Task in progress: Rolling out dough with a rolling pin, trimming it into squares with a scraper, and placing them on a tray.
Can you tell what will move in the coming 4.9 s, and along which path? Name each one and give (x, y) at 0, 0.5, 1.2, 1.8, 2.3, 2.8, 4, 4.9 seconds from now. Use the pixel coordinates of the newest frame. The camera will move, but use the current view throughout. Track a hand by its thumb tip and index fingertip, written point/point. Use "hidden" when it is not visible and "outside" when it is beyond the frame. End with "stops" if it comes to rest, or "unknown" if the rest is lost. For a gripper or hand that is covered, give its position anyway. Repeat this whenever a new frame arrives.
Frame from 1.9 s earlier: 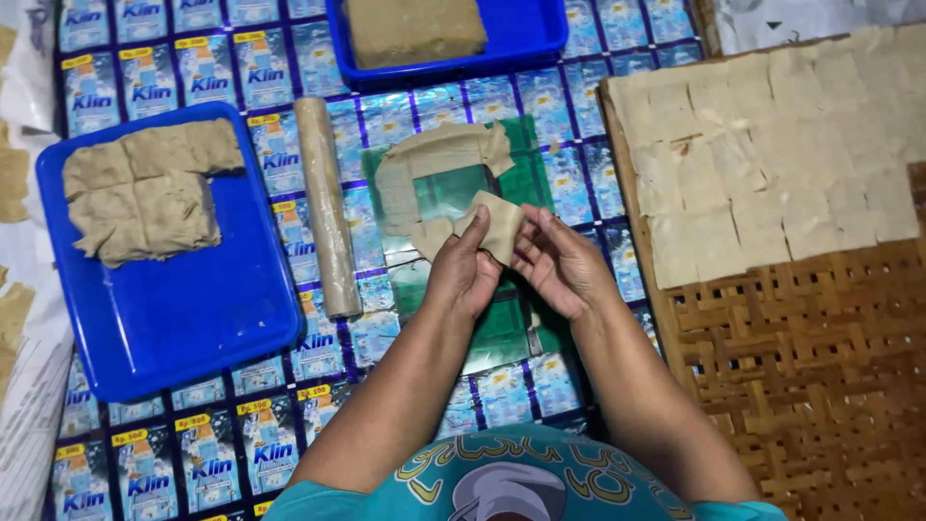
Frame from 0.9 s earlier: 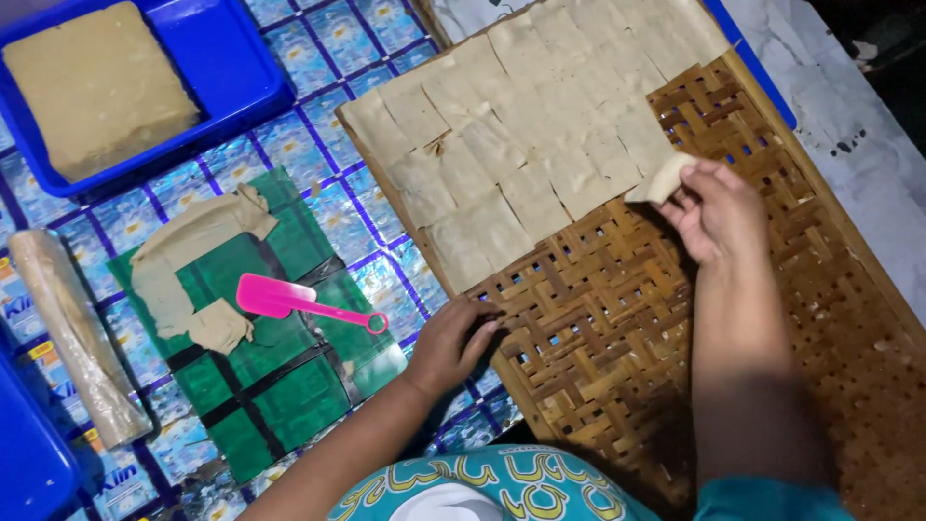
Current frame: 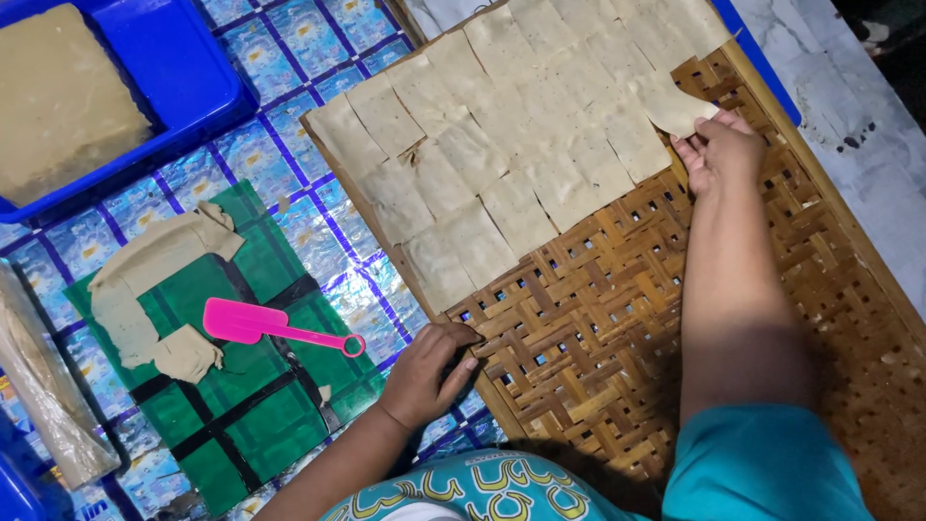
pink plastic scraper: (275, 327) (275, 327) (275, 327) (280, 322) (303, 278) (196, 274) (199, 309) (229, 216)
thin dough square: (676, 109) (675, 113) (661, 137) hidden hidden hidden hidden hidden
large leftover dough sheet: (148, 260) (148, 260) (148, 260) (148, 260) (148, 260) (144, 280) (126, 290) (149, 275)
left hand: (475, 360)/(474, 340) (477, 360)/(476, 339) (471, 361)/(472, 343) (252, 417)/(249, 397) (225, 410)/(177, 387) (223, 413)/(176, 389) (218, 412)/(172, 389) (160, 376)/(127, 346)
right hand: (705, 122)/(711, 113) (714, 126)/(709, 122) (585, 208)/(576, 192) (321, 337)/(330, 322) (312, 287)/(318, 280) (243, 294)/(222, 260) (264, 311)/(230, 295) (249, 250)/(252, 249)

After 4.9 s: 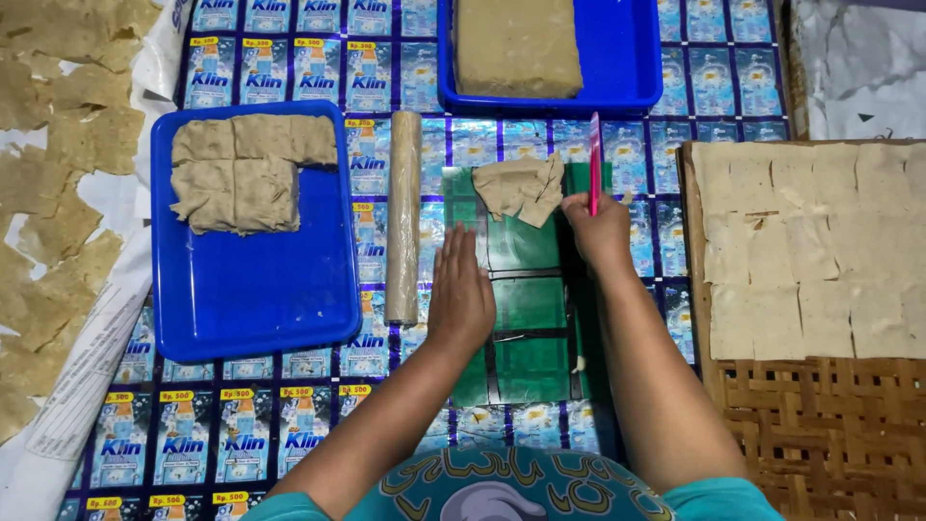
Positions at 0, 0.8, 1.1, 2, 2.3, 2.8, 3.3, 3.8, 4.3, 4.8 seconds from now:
pink plastic scraper: (595, 177) (623, 160) (678, 270) (549, 200) (529, 211) (513, 306) stops
plastic-wrapped rolling pin: (404, 217) (404, 217) (404, 217) (379, 212) (403, 214) (490, 216) (513, 188) (507, 183) (509, 204) (506, 232)
large leftover dough sheet: (519, 188) (519, 188) (519, 188) (515, 185) (514, 181) (491, 209) stops
left hand: (482, 268)/(473, 230) (508, 207)/(482, 167) (498, 210)/(485, 169) (406, 261)/(374, 214) (412, 272)/(370, 226) (445, 262)/(449, 214) (490, 155)/(465, 114) (444, 146)/(422, 85) (454, 180)/(438, 140) (458, 228)/(441, 190)
right hand: (568, 208)/(569, 208) (608, 188)/(612, 189) (646, 305)/(678, 283) (555, 202)/(572, 203) (536, 218)/(551, 222) (566, 238)/(588, 235) (550, 134)/(566, 83) (551, 134)/(559, 79) (556, 175)/(563, 135) (547, 225)/(567, 180)

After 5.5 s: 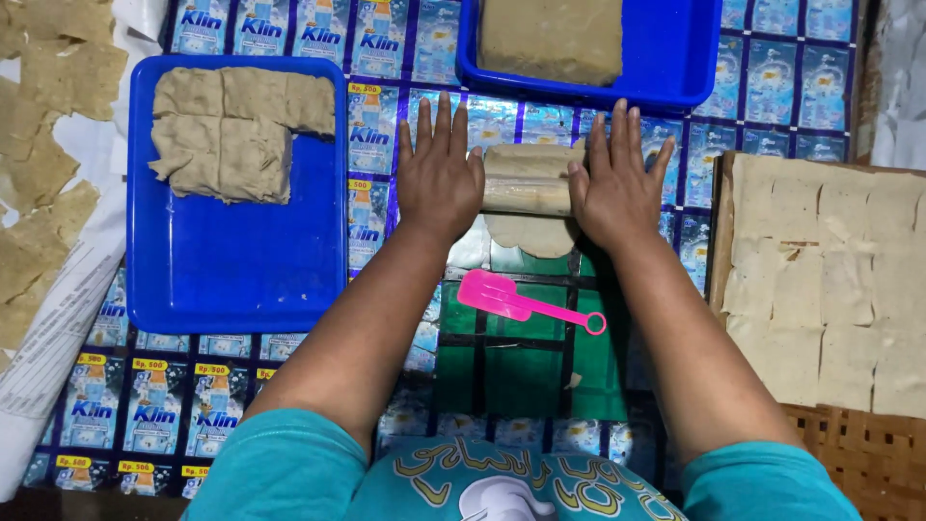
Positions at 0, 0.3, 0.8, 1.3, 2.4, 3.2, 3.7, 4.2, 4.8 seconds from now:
pink plastic scraper: (525, 302) (525, 302) (525, 302) (525, 302) (525, 302) (525, 302) (525, 311) (616, 265) (577, 292)
plastic-wrapped rolling pin: (525, 195) (527, 180) (532, 213) (523, 240) (516, 223) (529, 251) (452, 196) (425, 199) (422, 196)
left hand: (477, 153)/(457, 107) (470, 122)/(446, 68) (489, 185)/(469, 146) (479, 246)/(461, 201) (471, 215)/(468, 178) (481, 279)/(468, 238) (446, 264)/(418, 252) (431, 280)/(425, 246) (433, 278)/(427, 245)
right hand: (576, 163)/(603, 119) (576, 124)/(604, 69) (579, 200)/(622, 157) (565, 254)/(604, 212) (566, 215)/(572, 177) (565, 305)/(575, 282) (538, 333)/(531, 306) (616, 278)/(629, 274) (577, 306)/(589, 306)

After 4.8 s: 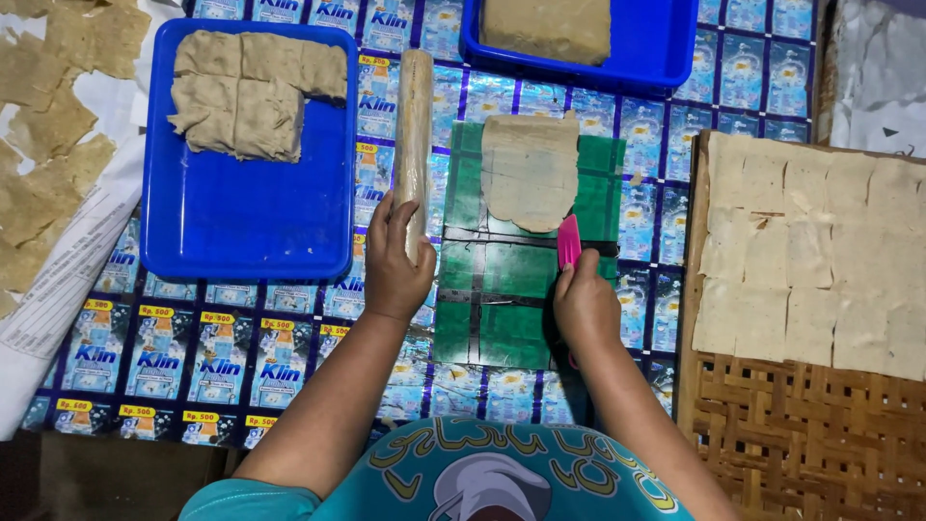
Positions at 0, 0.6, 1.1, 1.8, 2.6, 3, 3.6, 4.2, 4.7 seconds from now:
pink plastic scraper: (569, 255) (571, 217) (577, 172) (499, 240) (499, 195) (504, 164) (622, 169) (609, 159) (573, 155)
right hand: (568, 270)/(580, 270) (569, 232)/(581, 230) (576, 185)/(589, 183) (499, 259)/(512, 253) (498, 215)/(512, 205) (503, 183)/(517, 177) (628, 176)/(631, 173) (617, 163)/(619, 164) (580, 153)/(583, 156)

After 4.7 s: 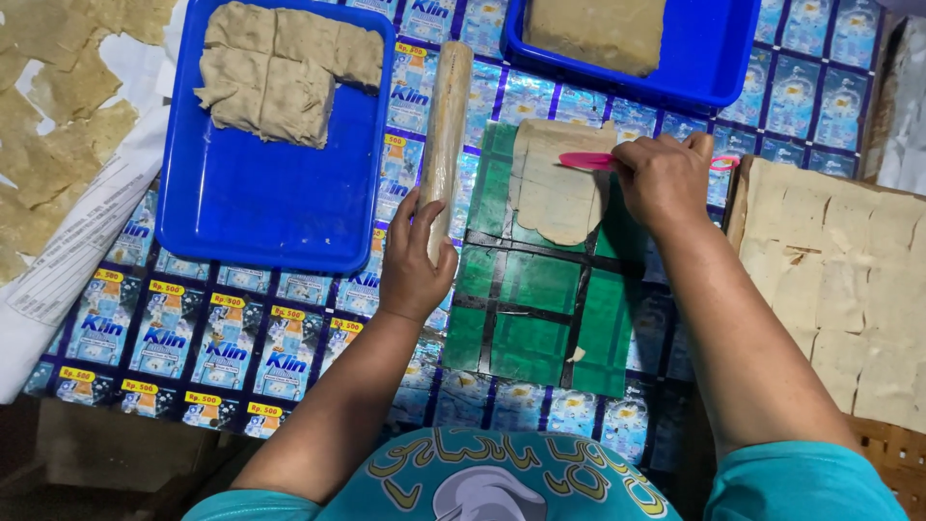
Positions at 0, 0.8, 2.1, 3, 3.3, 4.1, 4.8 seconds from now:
pink plastic scraper: (611, 162) (612, 186) (577, 204) (629, 249) (655, 181) (569, 260) (632, 238)
curled dough strip: hidden hidden hidden hidden (623, 165) (644, 148) (644, 148)
left hand: (445, 239)/(443, 203) (441, 241)/(439, 204) (442, 241)/(438, 205) (448, 241)/(446, 207) (448, 244)/(447, 208) (446, 243)/(446, 208) (594, 251)/(577, 194)
right hand: (618, 161)/(621, 164) (624, 193)/(621, 192) (579, 212)/(581, 209) (629, 266)/(613, 244) (675, 198)/(651, 185) (591, 305)/(586, 281) (626, 233)/(649, 248)

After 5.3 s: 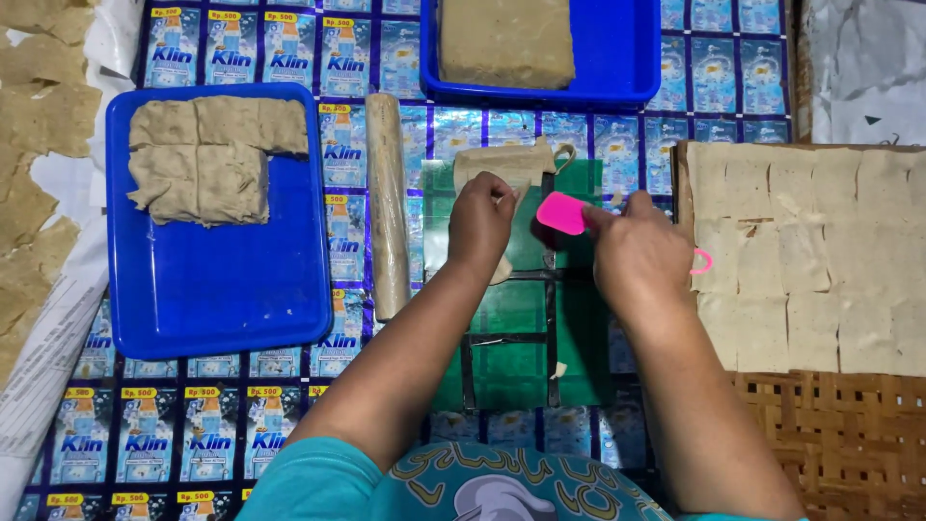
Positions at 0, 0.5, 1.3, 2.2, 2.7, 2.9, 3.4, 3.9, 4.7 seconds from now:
pink plastic scraper: (584, 221) (558, 237) (593, 227) (593, 227) (593, 227) (593, 227) (593, 227) (593, 227) (572, 228)
thin dough square: (512, 192) (475, 167) (723, 345) outside outside outside outside outside hidden
left hand: (517, 200)/(506, 200) (481, 174)/(477, 149) (653, 294)/(643, 298) (728, 336)/(720, 279) (730, 335)/(722, 278) (731, 334)/(722, 280) (733, 335)/(723, 280) (726, 329)/(724, 280) (489, 285)/(470, 249)
right hand: (600, 230)/(583, 219) (553, 256)/(551, 235) (771, 343)/(734, 321) outside outside outside outside outside (602, 260)/(590, 236)

